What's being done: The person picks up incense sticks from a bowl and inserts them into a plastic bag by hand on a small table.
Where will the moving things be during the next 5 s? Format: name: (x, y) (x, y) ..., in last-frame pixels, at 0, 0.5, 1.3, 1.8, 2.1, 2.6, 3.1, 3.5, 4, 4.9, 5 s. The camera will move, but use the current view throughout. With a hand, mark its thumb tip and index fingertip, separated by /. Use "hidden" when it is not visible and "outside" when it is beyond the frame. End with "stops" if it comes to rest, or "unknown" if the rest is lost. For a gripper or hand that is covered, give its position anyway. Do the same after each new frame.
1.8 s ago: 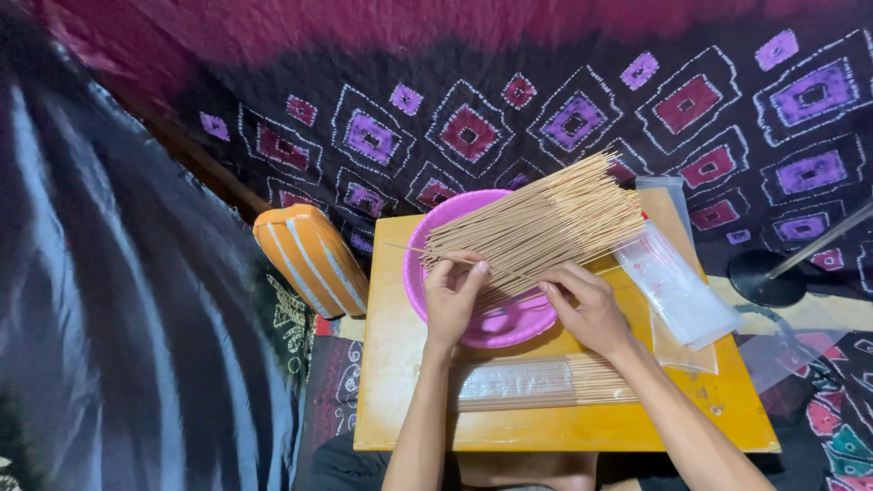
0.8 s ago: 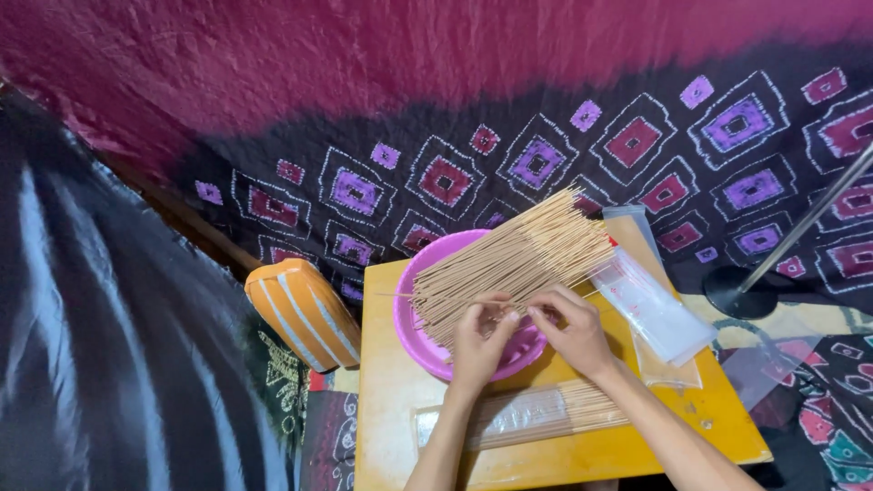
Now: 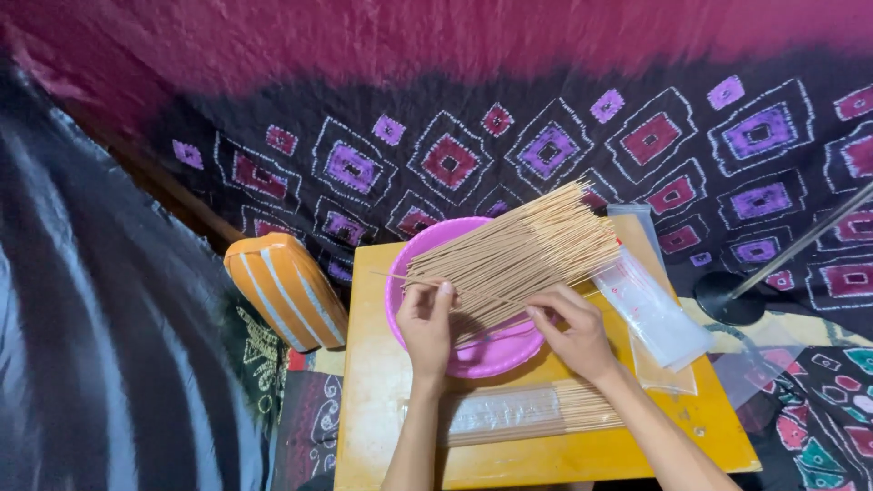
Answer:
thin tan incense stick: (467, 292) (473, 304) (461, 297) (459, 297) (459, 296) (470, 306) (464, 302) (471, 299) (469, 296) (516, 262) (516, 262)
left hand: (447, 285)/(448, 287) (357, 291)/(376, 299) (518, 311)/(517, 305) (510, 307)/(509, 299) (443, 290)/(440, 285) (345, 293)/(369, 300) (504, 309)/(505, 300) (500, 308)/(498, 302) (395, 244)/(393, 241) (531, 336)/(527, 331) (531, 336)/(527, 330)
right hand: (530, 308)/(522, 305) (541, 299)/(535, 296) (530, 313)/(524, 307) (529, 310)/(524, 308) (528, 309)/(524, 308) (535, 303)/(532, 302) (529, 308)/(522, 308) (526, 318)/(519, 320) (521, 330)/(512, 330) (519, 313)/(516, 308) (518, 312)/(514, 306)

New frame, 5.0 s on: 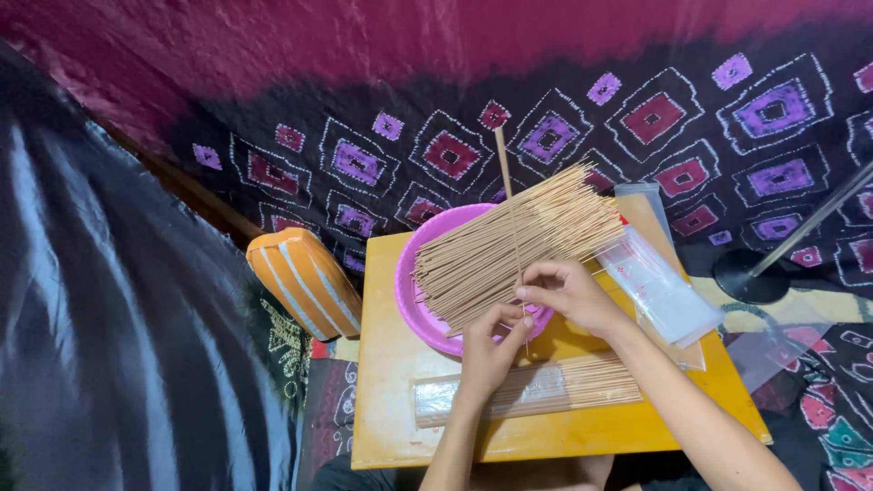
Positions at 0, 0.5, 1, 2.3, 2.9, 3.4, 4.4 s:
thin tan incense stick: (516, 248) (520, 244) (515, 259) (518, 227) (527, 244) (524, 243) (540, 246)
left hand: (532, 321)/(528, 316) (519, 314)/(520, 309) (516, 314)/(517, 310) (509, 315)/(512, 311) (509, 315)/(515, 312) (503, 314)/(509, 310) (509, 319)/(514, 320)
right hand: (517, 297)/(514, 291) (507, 290)/(511, 289) (518, 211)/(518, 211) (510, 287)/(509, 285) (549, 176)/(542, 176) (515, 278)/(507, 268) (523, 290)/(515, 282)

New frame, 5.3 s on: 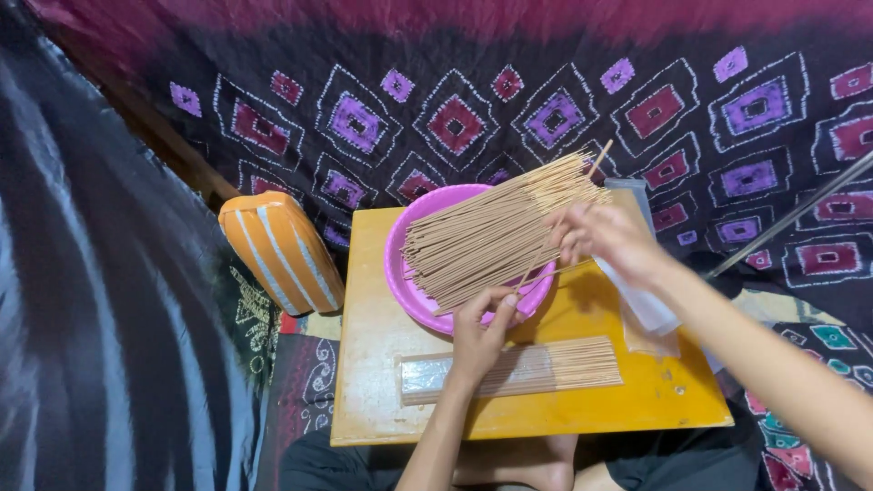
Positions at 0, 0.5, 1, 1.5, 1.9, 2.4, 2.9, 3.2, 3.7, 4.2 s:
thin tan incense stick: (554, 232) (570, 248) (588, 272) (615, 283) (553, 265) (541, 295) (602, 325) (702, 343) (683, 360) (626, 351)
left hand: (516, 297)/(523, 297) (520, 301)/(527, 300) (526, 319)/(527, 310) (512, 332)/(516, 321) (601, 316)/(601, 313) (608, 317)/(603, 307) (520, 328)/(516, 318) (606, 365)/(595, 343) (595, 357)/(594, 351) (552, 356)/(552, 341)
right hand: (574, 206)/(550, 221) (524, 296)/(515, 287) (546, 306)/(535, 301) (682, 264)/(676, 251) (634, 314)/(611, 315) (634, 331)/(626, 326) (709, 327)/(696, 317) (804, 367)/(797, 353) (778, 377)/(772, 365) (709, 356)/(700, 343)

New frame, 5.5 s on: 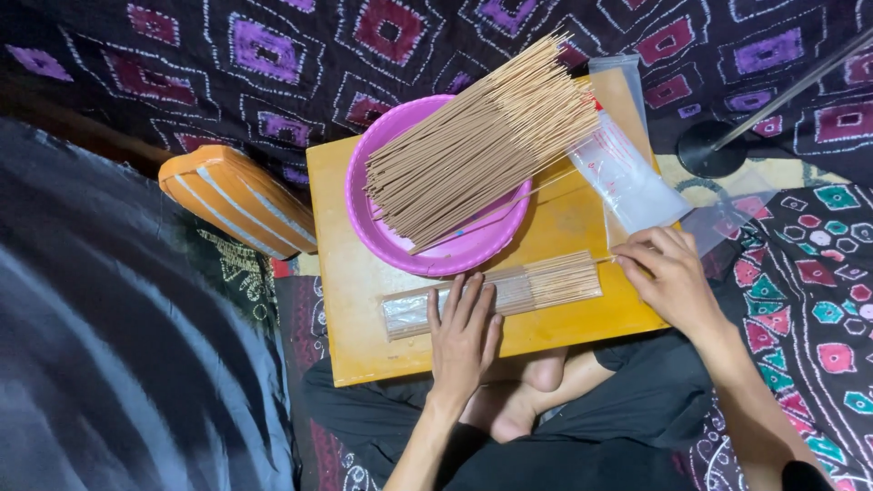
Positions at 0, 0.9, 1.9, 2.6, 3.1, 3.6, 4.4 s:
thin tan incense stick: hidden hidden hidden hidden hidden (497, 216) (469, 221)
left hand: (499, 317)/(490, 284) (482, 317)/(477, 289) (480, 321)/(471, 299) (486, 328)/(475, 300) (490, 323)/(478, 299) (496, 293)/(496, 279) (523, 251)/(522, 245)
right hand: (622, 262)/(616, 254) (607, 260)/(607, 249) (593, 277)/(594, 265) (521, 336)/(516, 307) (564, 228)/(557, 206) (550, 209)/(542, 193) (527, 256)/(521, 245)

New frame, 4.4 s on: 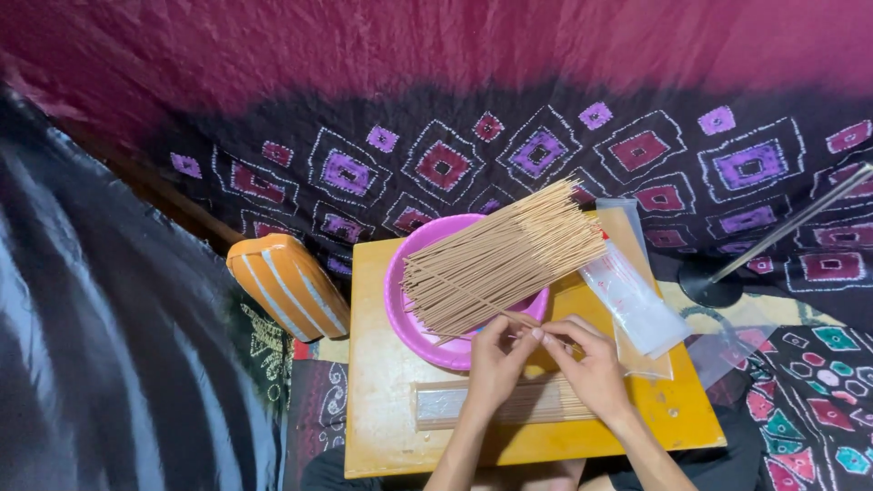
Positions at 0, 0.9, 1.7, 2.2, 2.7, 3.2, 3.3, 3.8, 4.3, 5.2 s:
thin tan incense stick: (494, 307) (473, 275) (503, 289) (495, 312) (476, 337) (507, 326) (505, 325) (484, 313) (492, 323) (497, 294)
left hand: (539, 336)/(538, 330) (534, 303)/(526, 301) (442, 245)/(436, 237) (521, 330)/(507, 312) (521, 339)/(513, 331) (430, 324)/(425, 319) (409, 320)/(407, 317) (550, 347)/(539, 334) (508, 328)/(504, 322) (555, 345)/(547, 331)
right hand: (541, 343)/(536, 333) (537, 308)/(528, 302) (569, 334)/(562, 326) (559, 337)/(555, 327) (550, 342)/(540, 339) (587, 329)/(578, 327) (586, 331)/(577, 329) (543, 347)/(537, 341) (557, 352)/(550, 345) (549, 346)/(545, 334)

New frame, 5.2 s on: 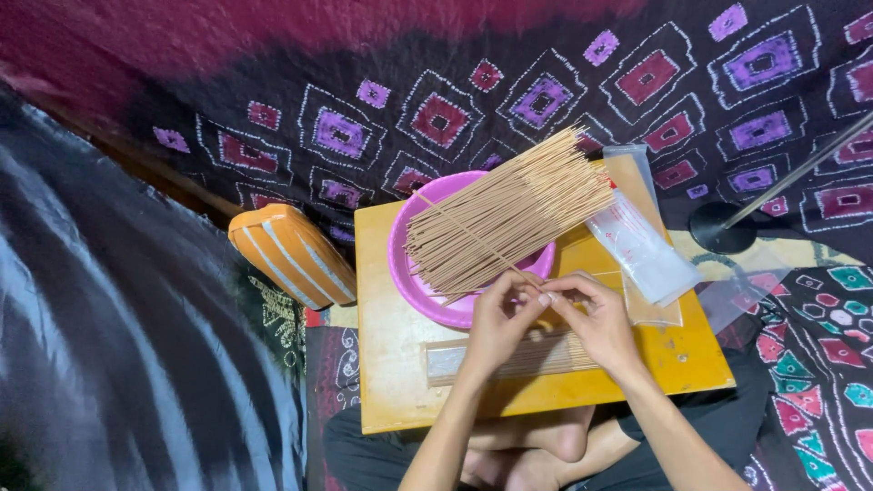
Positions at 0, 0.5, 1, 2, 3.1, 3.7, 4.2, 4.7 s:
thin tan incense stick: (491, 251) (499, 259) (497, 263) (518, 232) (534, 247) (557, 235) (570, 239) (558, 246)
left hand: (551, 300)/(543, 286) (506, 260)/(494, 260) (410, 175)/(420, 187) (526, 308)/(526, 303) (515, 322)/(517, 313) (519, 313)/(519, 306) stops
right hand: (546, 301)/(541, 290) (543, 320)/(538, 305) (547, 327)/(536, 316) (515, 295)/(508, 287) (615, 108)/(606, 105) (528, 298)/(518, 298) (548, 274)/(540, 272) (699, 110)/(675, 109)

